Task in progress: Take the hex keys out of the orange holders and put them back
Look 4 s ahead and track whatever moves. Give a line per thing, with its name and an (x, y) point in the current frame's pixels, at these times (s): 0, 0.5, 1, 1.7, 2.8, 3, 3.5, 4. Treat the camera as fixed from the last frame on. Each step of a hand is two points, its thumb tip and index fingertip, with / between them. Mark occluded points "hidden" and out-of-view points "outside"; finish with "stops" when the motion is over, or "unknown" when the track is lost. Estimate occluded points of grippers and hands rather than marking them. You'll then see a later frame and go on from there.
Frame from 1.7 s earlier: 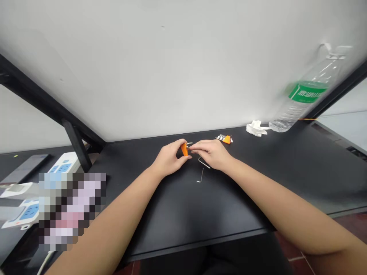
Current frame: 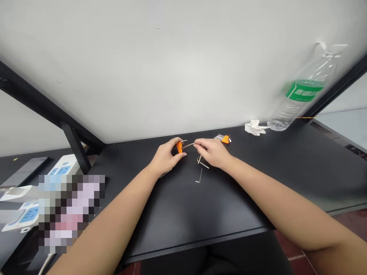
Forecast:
orange hex key holder: (179, 147) (181, 149) (181, 148) (182, 150) (185, 152) (190, 156) (175, 143) (182, 151)
medium silver hex key: (203, 163) (203, 163) (203, 163) (203, 163) (203, 163) (203, 163) (198, 161) (192, 146)
left hand: (185, 154)/(183, 142) (186, 155)/(184, 143) (186, 155)/(184, 142) (188, 156)/(186, 144) (191, 159)/(189, 145) (195, 162)/(195, 148) (181, 148)/(182, 141) (187, 154)/(189, 146)
right hand: (197, 145)/(195, 150) (195, 146)/(195, 148) (196, 151)/(194, 147) (197, 143)/(193, 143) (195, 145)/(191, 136) (191, 155)/(186, 143) (203, 164)/(204, 164) (193, 147)/(194, 139)

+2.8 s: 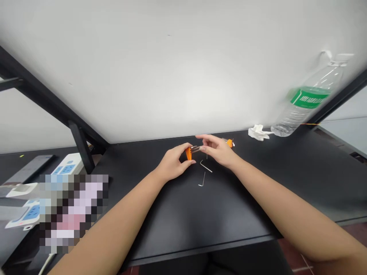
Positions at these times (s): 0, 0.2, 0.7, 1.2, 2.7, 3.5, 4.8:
orange hex key holder: (189, 154) (194, 159) (180, 145) (186, 153) (177, 144) (186, 152) (190, 153)
thin silver hex key: (204, 180) (204, 180) (204, 180) (204, 180) (195, 173) (193, 152) (194, 155)
medium silver hex key: (205, 167) (205, 167) (202, 164) (197, 149) hidden hidden hidden
left hand: (195, 161)/(193, 147) (199, 165)/(199, 151) (185, 150)/(186, 144) (191, 157)/(193, 149) (183, 148)/(182, 142) (192, 158)/(188, 141) (192, 158)/(193, 143)
right hand: (200, 148)/(195, 139) (195, 158)/(190, 146) (206, 167)/(207, 167) (198, 150)/(198, 142) (204, 182)/(205, 186) (203, 151)/(193, 153) (196, 157)/(195, 159)

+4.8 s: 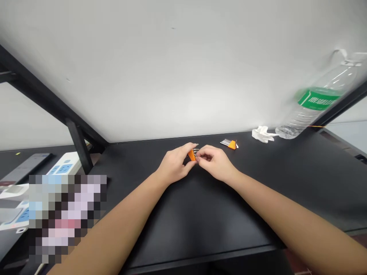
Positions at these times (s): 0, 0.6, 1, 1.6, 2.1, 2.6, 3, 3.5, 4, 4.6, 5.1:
orange hex key holder: (192, 155) (189, 153) (172, 140) (181, 147) (185, 149) (188, 150) (190, 151) (191, 153) (185, 151) (189, 151) (191, 154)
slim silver hex key: (169, 178) (169, 178) (169, 178) (195, 161) (194, 156) (193, 154) (194, 155) (196, 157) (199, 153) (197, 152) (197, 155)
left hand: (193, 160)/(196, 145) (194, 159)/(192, 143) (181, 146)/(171, 132) (188, 153)/(182, 137) (189, 155)/(189, 140) (190, 156)/(191, 141) (191, 155)/(194, 142) (191, 157)/(196, 143) (189, 156)/(189, 139) (192, 157)/(191, 140) (194, 159)/(194, 143)
right hand: (198, 159)/(198, 161) (199, 149)/(197, 154) (181, 184)/(173, 176) (202, 167)/(200, 168) (199, 159)/(194, 158) (195, 156)/(191, 157) (192, 155)/(192, 158) (194, 158)/(195, 158) (200, 154)/(204, 155) (198, 149)/(201, 152) (198, 156)/(194, 160)

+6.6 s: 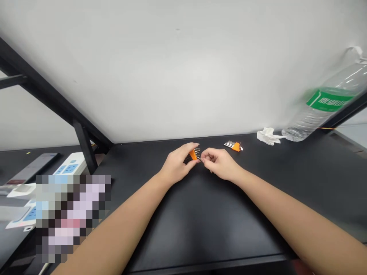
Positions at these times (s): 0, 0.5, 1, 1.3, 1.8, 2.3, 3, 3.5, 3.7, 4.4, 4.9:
orange hex key holder: (193, 155) (199, 160) (195, 155) (190, 151) (190, 152) (189, 149) (192, 152) (196, 157) (200, 163) (194, 156) (196, 159)
tiny silver hex key: hidden hidden hidden (213, 157) (213, 157) (202, 156) (201, 156) (202, 158) hidden hidden hidden
left hand: (196, 160)/(198, 145) (200, 162)/(205, 151) (198, 159)/(198, 146) (192, 155)/(192, 142) (194, 154)/(196, 149) (195, 154)/(196, 150) (197, 157)/(195, 143) (200, 162)/(201, 149) (201, 165)/(205, 155) (198, 163)/(198, 146) (198, 166)/(201, 157)
right hand: (205, 162)/(204, 164) (200, 154)/(203, 158) (196, 164)/(200, 140) (191, 173)/(192, 146) (217, 153)/(209, 154) (212, 163)/(210, 164) (207, 156)/(205, 160) (210, 158)/(206, 162) (205, 163)/(202, 167) (203, 155)/(199, 148) (199, 160)/(197, 154)

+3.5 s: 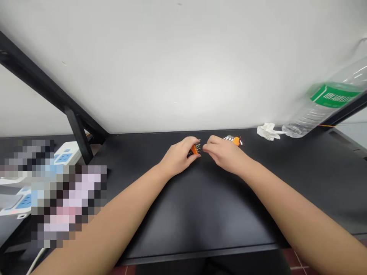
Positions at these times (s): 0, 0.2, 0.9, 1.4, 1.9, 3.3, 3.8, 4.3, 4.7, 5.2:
orange hex key holder: (194, 150) (198, 156) (192, 148) (194, 152) (195, 152) (192, 162) (192, 161) (194, 151) (189, 148) (190, 149)
bunch of silver hex keys: hidden hidden (197, 146) (198, 151) (200, 149) hidden (208, 145) (213, 156) stops
left hand: (199, 155)/(200, 142) (199, 158)/(203, 148) (196, 155)/(196, 138) (196, 159)/(200, 150) (199, 159)/(195, 156) (194, 150)/(192, 154) (195, 169)/(198, 158) (197, 158)/(199, 145) (193, 155)/(194, 142) (195, 155)/(195, 143)
right hand: (208, 151)/(204, 155) (203, 155)/(200, 160) (202, 148)/(198, 140) (197, 152)/(196, 147) (196, 155)/(193, 145) (211, 141)/(213, 145) (210, 146)/(206, 138) (199, 156)/(201, 162) (220, 150)/(225, 153) (212, 157)/(221, 159)

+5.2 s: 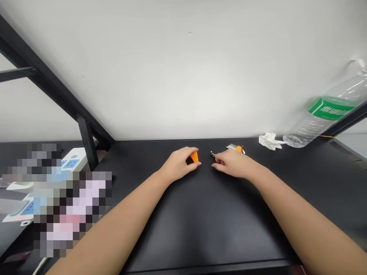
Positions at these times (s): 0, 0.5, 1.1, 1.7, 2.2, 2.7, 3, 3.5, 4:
orange hex key holder: (194, 157) (195, 154) (198, 157) (202, 160) (199, 155) (197, 153) (200, 156) stops
thick silver hex key: hidden hidden (218, 139) (211, 147) (202, 144) (197, 146) (200, 148) stops
long silver hex key: hidden hidden hidden hidden hidden (218, 145) (211, 148) (208, 150) (203, 150)
left hand: (199, 163)/(199, 151) (199, 161)/(199, 146) (201, 165)/(201, 147) (205, 168)/(205, 150) (203, 163)/(199, 142) (202, 160)/(200, 143) (203, 164)/(202, 145) stops
right hand: (216, 165)/(225, 168) (222, 153)/(219, 158) (218, 150)/(218, 146) (211, 150)/(210, 149) (217, 156)/(213, 154) (217, 153)/(215, 146) (211, 150)/(211, 149) (212, 150)/(208, 149) (207, 161)/(199, 143)

